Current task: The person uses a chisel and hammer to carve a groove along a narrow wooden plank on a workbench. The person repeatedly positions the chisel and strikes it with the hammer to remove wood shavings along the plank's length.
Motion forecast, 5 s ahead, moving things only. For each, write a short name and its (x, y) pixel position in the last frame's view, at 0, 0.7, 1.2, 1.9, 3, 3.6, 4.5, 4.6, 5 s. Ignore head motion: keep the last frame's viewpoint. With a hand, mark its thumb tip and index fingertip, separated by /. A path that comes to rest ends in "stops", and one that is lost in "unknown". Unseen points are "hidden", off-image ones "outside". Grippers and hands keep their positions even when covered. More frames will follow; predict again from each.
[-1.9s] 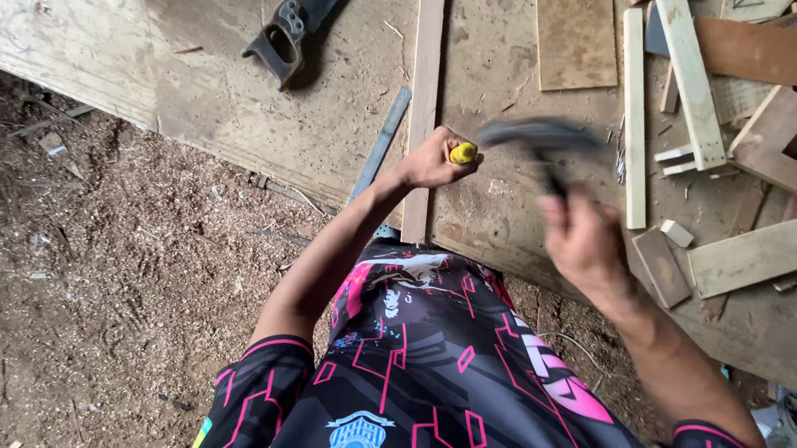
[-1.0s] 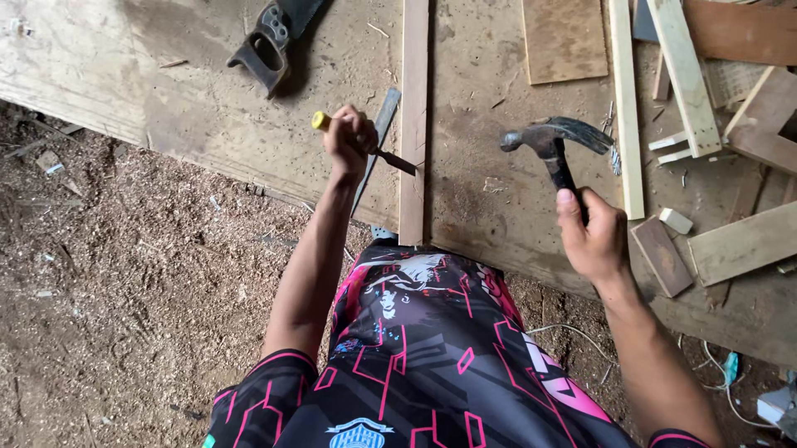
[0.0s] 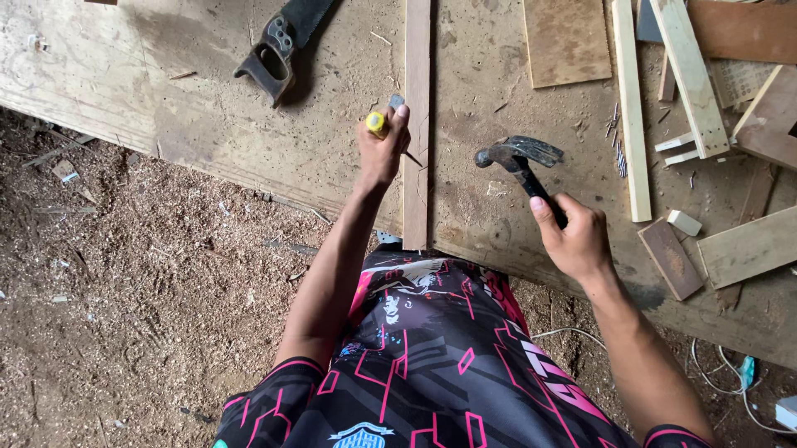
yellow-handled chisel: (389, 137) (417, 127) (409, 134) (418, 115) (369, 167) (399, 166) (435, 159) stops
left hand: (404, 111)/(396, 136) (436, 130)/(424, 120) (426, 137)/(416, 127) (433, 110)/(433, 115) (328, 168)/(347, 158) (405, 172)/(406, 162) (446, 176)/(445, 152) stops
right hand: (535, 203)/(547, 225) (527, 202)/(536, 224) (524, 203)/(533, 223) (524, 202)/(534, 223) (529, 201)/(535, 221) (534, 194)/(543, 214) (529, 198)/(544, 211) (537, 199)/(547, 212) (540, 206)/(550, 208)

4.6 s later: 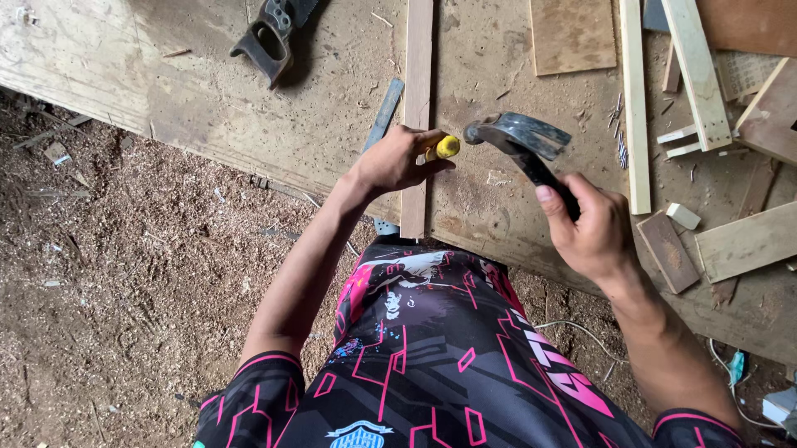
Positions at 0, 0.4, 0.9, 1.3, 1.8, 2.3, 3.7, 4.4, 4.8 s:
yellow-handled chisel: (440, 149) (439, 154) (440, 157) (439, 159) (445, 159) (445, 155) (440, 132) (436, 143) (441, 152)
black-handled claw hammer: (533, 165) (539, 175) (543, 168) (533, 174) (655, 174) (584, 176) (551, 157) stops
left hand: (451, 169)/(451, 143) (450, 170)/(450, 147) (451, 174)/(453, 149) (452, 176)/(452, 151) (454, 177)/(457, 152) (453, 174)/(457, 149) (456, 142)/(445, 124) (453, 149)/(442, 137) (460, 163)/(454, 136)
right hand: (545, 195)/(554, 209) (549, 203)/(558, 205) (553, 195)/(555, 190) (544, 203)/(549, 196) (576, 206)/(570, 205) (546, 210)/(552, 206) (551, 178)/(555, 198) stops

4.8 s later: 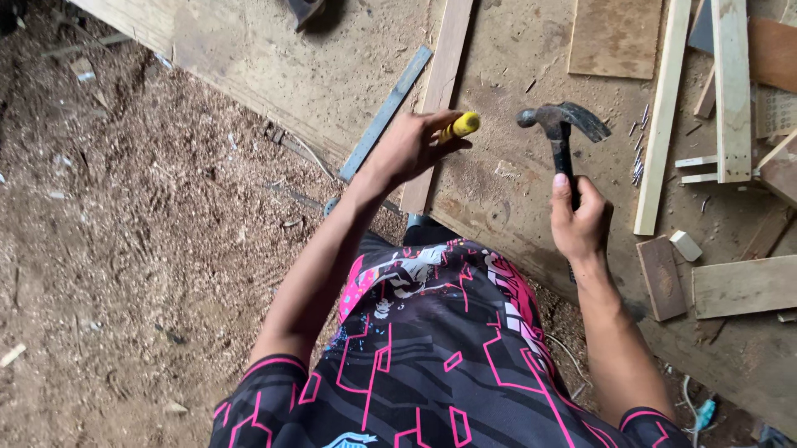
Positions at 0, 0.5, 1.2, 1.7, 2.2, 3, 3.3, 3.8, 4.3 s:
yellow-handled chisel: (453, 131) (459, 134) (455, 135) (452, 143) (449, 144) (448, 134) (448, 131) (443, 132) (364, 123)
black-handled claw hammer: (562, 154) (568, 152) (567, 152) (564, 147) (566, 152) (573, 135) (550, 138) (542, 151) (589, 156)
left hand: (471, 146)/(470, 115) (475, 147)/(479, 128) (470, 149)/(474, 119) (463, 160)/(463, 128) (461, 159)/(465, 128) (461, 148)/(464, 115) (460, 153)/(465, 122) (453, 149)/(456, 117) (349, 119)/(345, 106)
right hand: (559, 176)/(558, 199) (564, 175)/(562, 197) (564, 176)/(566, 200) (566, 177)/(576, 192) (570, 188)/(575, 189) (569, 169)/(593, 175) (546, 170)/(562, 179) (545, 186)/(561, 195) (584, 183)/(581, 202)

